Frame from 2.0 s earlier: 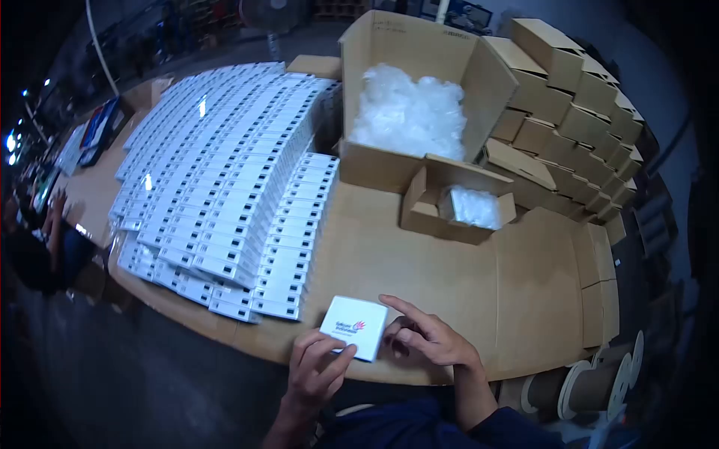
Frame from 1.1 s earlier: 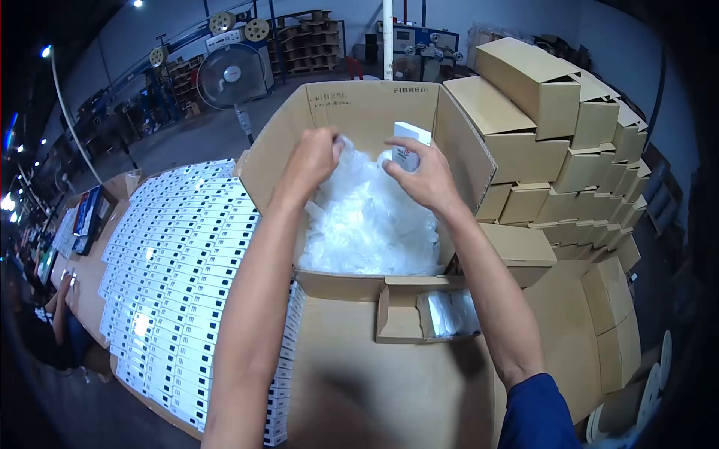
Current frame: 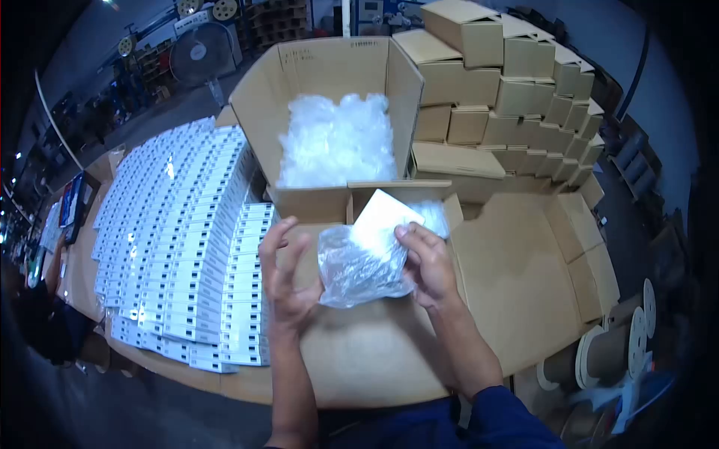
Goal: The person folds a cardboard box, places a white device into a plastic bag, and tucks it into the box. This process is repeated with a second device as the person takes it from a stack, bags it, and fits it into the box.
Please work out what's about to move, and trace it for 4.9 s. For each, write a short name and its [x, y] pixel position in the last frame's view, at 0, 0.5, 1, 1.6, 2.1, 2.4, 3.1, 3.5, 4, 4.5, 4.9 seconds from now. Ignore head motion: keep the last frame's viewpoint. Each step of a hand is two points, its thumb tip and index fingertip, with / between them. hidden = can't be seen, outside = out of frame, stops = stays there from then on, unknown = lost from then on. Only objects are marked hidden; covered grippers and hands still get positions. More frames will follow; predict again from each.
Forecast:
white square device with logo: [386, 223] [404, 315] [387, 312] [398, 306] [398, 318] [414, 305] [400, 285] [395, 302] [379, 309] [374, 308] [386, 319]
clear plastic bag: [362, 266] [364, 330] [366, 344] [386, 336] [369, 336] [372, 320] [380, 335] [377, 332] [374, 334] [370, 322] [379, 317]
left hand: [323, 262]/[308, 236] [344, 331]/[349, 323] [356, 332]/[338, 306] [373, 325]/[372, 320] [351, 301]/[348, 288] [360, 332]/[337, 295] [380, 350]/[368, 322] [375, 343]/[366, 316] [348, 323]/[358, 310] [336, 317]/[351, 306] [339, 317]/[350, 302]
right hand: [398, 227]/[399, 239] [387, 336]/[392, 316] [382, 331]/[383, 325] [390, 328]/[395, 324] [391, 337]/[395, 333] [397, 330]/[403, 326] [415, 298]/[440, 281] [405, 303]/[419, 285] [395, 293]/[399, 276] [399, 309]/[397, 302] [408, 306]/[403, 304]

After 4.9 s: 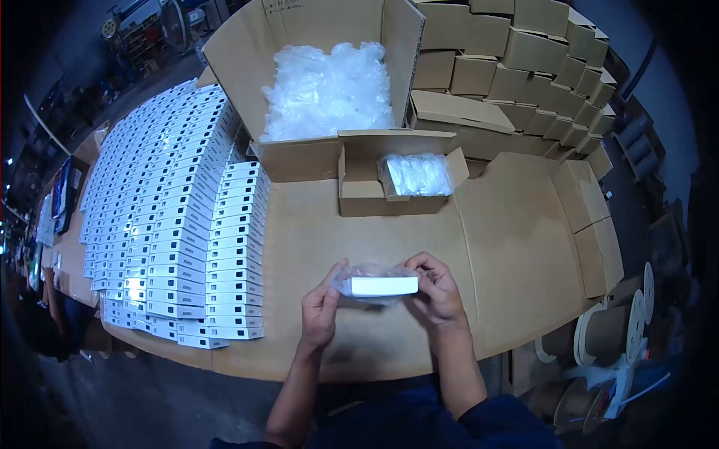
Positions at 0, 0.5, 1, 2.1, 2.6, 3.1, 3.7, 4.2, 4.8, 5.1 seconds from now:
white square device with logo: [383, 286] [369, 281] [372, 287] [378, 285] [395, 198] [383, 168] [380, 174] stops
clear plastic bag: [375, 284] [366, 276] [369, 285] [373, 286] [389, 196] [381, 165] [379, 172] stops
white square device with logo: [235, 332] [235, 332] [235, 332] [235, 332] [235, 332] [235, 332] [235, 332] [235, 332] [235, 332] [242, 347]
left hand: [331, 284]/[343, 266] [325, 278]/[342, 263] [351, 280]/[361, 276] [362, 288]/[364, 270] [350, 240]/[342, 200] [349, 231]/[345, 192] [346, 233]/[344, 194] [286, 334]/[283, 316] [243, 360]/[236, 342] [246, 370]/[241, 352]
right hand: [408, 272]/[403, 269] [396, 275]/[399, 253] [386, 283]/[377, 278] [392, 292]/[390, 270] [414, 217]/[420, 210] [391, 188]/[398, 180] [386, 186]/[392, 188] [329, 261]/[320, 236] [267, 329]/[239, 322] [269, 330]/[239, 321]

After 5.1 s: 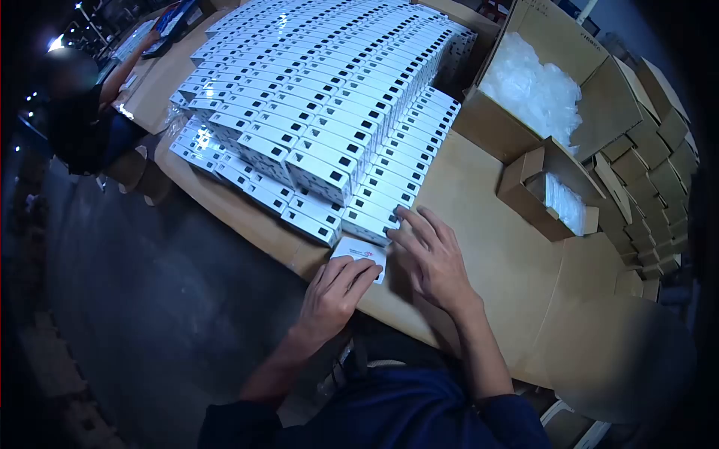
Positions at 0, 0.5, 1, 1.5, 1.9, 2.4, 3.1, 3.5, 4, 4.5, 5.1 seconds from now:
white square device with logo: [359, 259] [431, 273] [567, 168] [582, 109] [609, 135] [550, 254] [526, 285] [533, 281] [574, 254] [535, 262] [495, 244]
clear plastic bag: hidden hidden hidden [541, 80] [592, 118] [547, 260] [507, 273] [511, 259] [513, 280] [501, 279] [497, 257]
left hand: [361, 287]/[377, 266] [430, 315]/[446, 306] [536, 127]/[545, 111] [538, 70]/[534, 65] [584, 70]/[581, 69] [556, 255]/[577, 239] [530, 219]/[522, 207] [515, 287]/[508, 250] [508, 296]/[509, 267] [502, 293]/[501, 267] [478, 240]/[488, 238]
right hand: [413, 257]/[394, 233] [474, 290]/[469, 246] [577, 175]/[571, 166] [572, 115]/[580, 96] [608, 130]/[597, 134] [547, 268]/[542, 269] [522, 295]/[520, 294] [526, 291]/[526, 285] [588, 270]/[600, 272] [556, 260]/[564, 255] [525, 271]/[528, 258]

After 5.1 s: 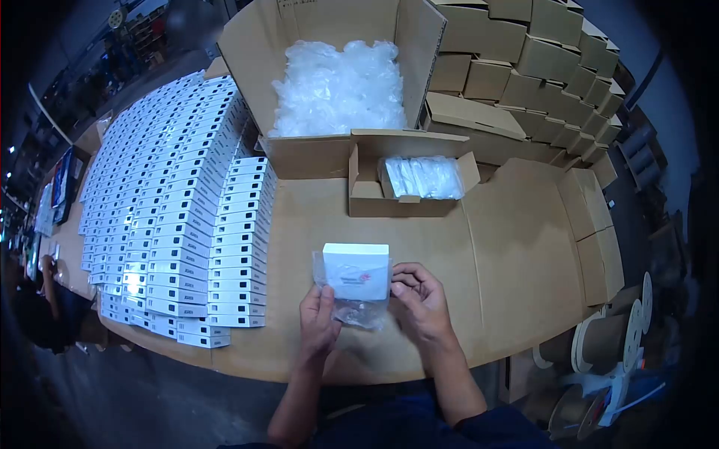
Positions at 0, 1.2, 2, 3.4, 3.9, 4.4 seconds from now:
white square device with logo: [356, 272] [374, 287] [380, 290] [388, 171] [376, 177] [380, 178]
clear plastic bag: [353, 290] [369, 285] [373, 290] [385, 166] [374, 175] [378, 176]
left hand: [324, 285]/[340, 274] [341, 277]/[359, 276] [364, 297]/[362, 266] [355, 237]/[350, 196] [354, 240]/[351, 199] [256, 359]/[250, 342]
right hand: [391, 287]/[392, 270] [397, 280]/[391, 273] [385, 301]/[385, 278] [391, 189]/[396, 182] [389, 193]/[391, 189] [289, 312]/[261, 289]

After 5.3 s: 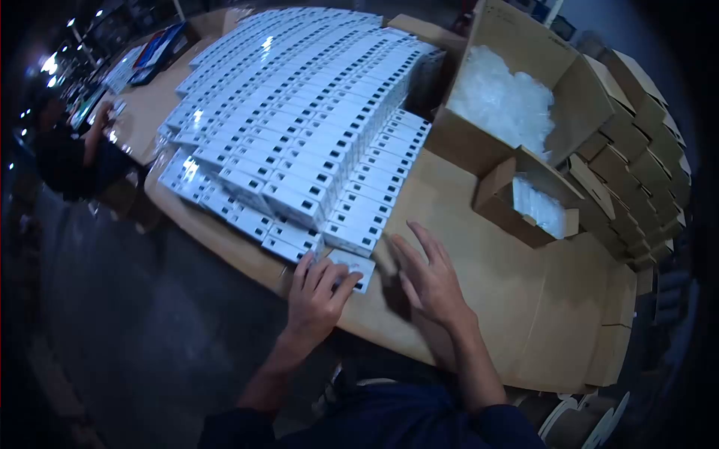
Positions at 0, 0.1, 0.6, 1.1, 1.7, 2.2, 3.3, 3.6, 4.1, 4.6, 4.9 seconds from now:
white square device with logo: [349, 269] [359, 278] [503, 225] [565, 109] [570, 67] [568, 192] [517, 283] [509, 292] [558, 274] [538, 273] [519, 269]
clear plastic bag: hidden hidden hidden [526, 87] [546, 60] [561, 165] [501, 259] [496, 262] [495, 289] [486, 289] [488, 292]
left hand: [346, 290]/[355, 275] [352, 304]/[361, 291] [503, 256]/[516, 240] [524, 83]/[525, 74] [540, 37]/[537, 36] [579, 177]/[587, 158] [500, 259]/[491, 243] [500, 289]/[495, 263] [489, 308]/[492, 288] [483, 308]/[486, 285] [485, 308]/[486, 285]
right hand: [406, 276]/[398, 237] [425, 281]/[426, 239] [518, 223]/[507, 211] [562, 108]/[563, 92] [558, 68]/[566, 59] [559, 202]/[561, 199] [517, 292]/[509, 288] [505, 300]/[501, 292] [570, 279]/[595, 267] [550, 281]/[564, 264] [545, 279]/[539, 273]

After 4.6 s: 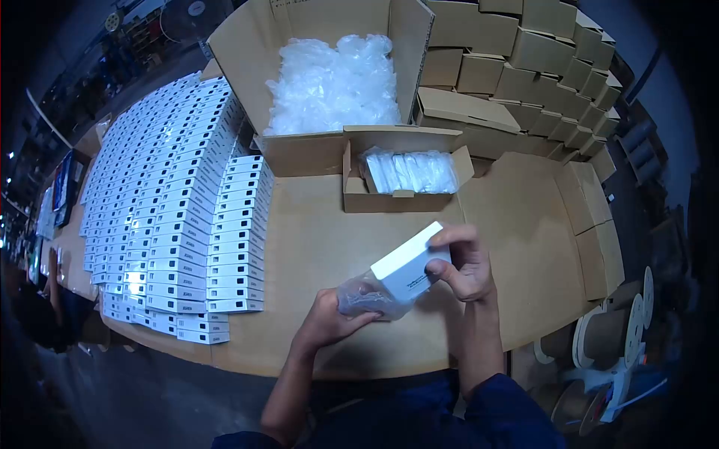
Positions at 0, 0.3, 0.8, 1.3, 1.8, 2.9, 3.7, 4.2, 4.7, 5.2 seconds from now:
white square device with logo: [412, 264] [382, 272] [367, 252] [363, 260] [368, 254] [377, 278] [376, 277] [381, 284] [368, 272] [372, 168]
clear plastic bag: [374, 296] [379, 298] [362, 290] [360, 301] [363, 284] [373, 275] [372, 274] [372, 284] [361, 273] [369, 162]
left hand: [378, 317]/[372, 292] [382, 315]/[375, 291] [368, 301]/[358, 274] [338, 282]/[348, 274] [337, 272]/[348, 258] [331, 267]/[342, 242] [346, 266]/[359, 269] [366, 299]/[353, 250] [360, 284]/[362, 259] [351, 229]/[345, 188]
right hand: [423, 271]/[427, 248] [409, 276]/[393, 275] [401, 246]/[374, 234] [389, 255]/[371, 239] [396, 265]/[398, 256] [383, 290]/[391, 250] [390, 296]/[384, 283] [391, 295]/[388, 273] [397, 282]/[385, 272] [393, 193]/[399, 188]

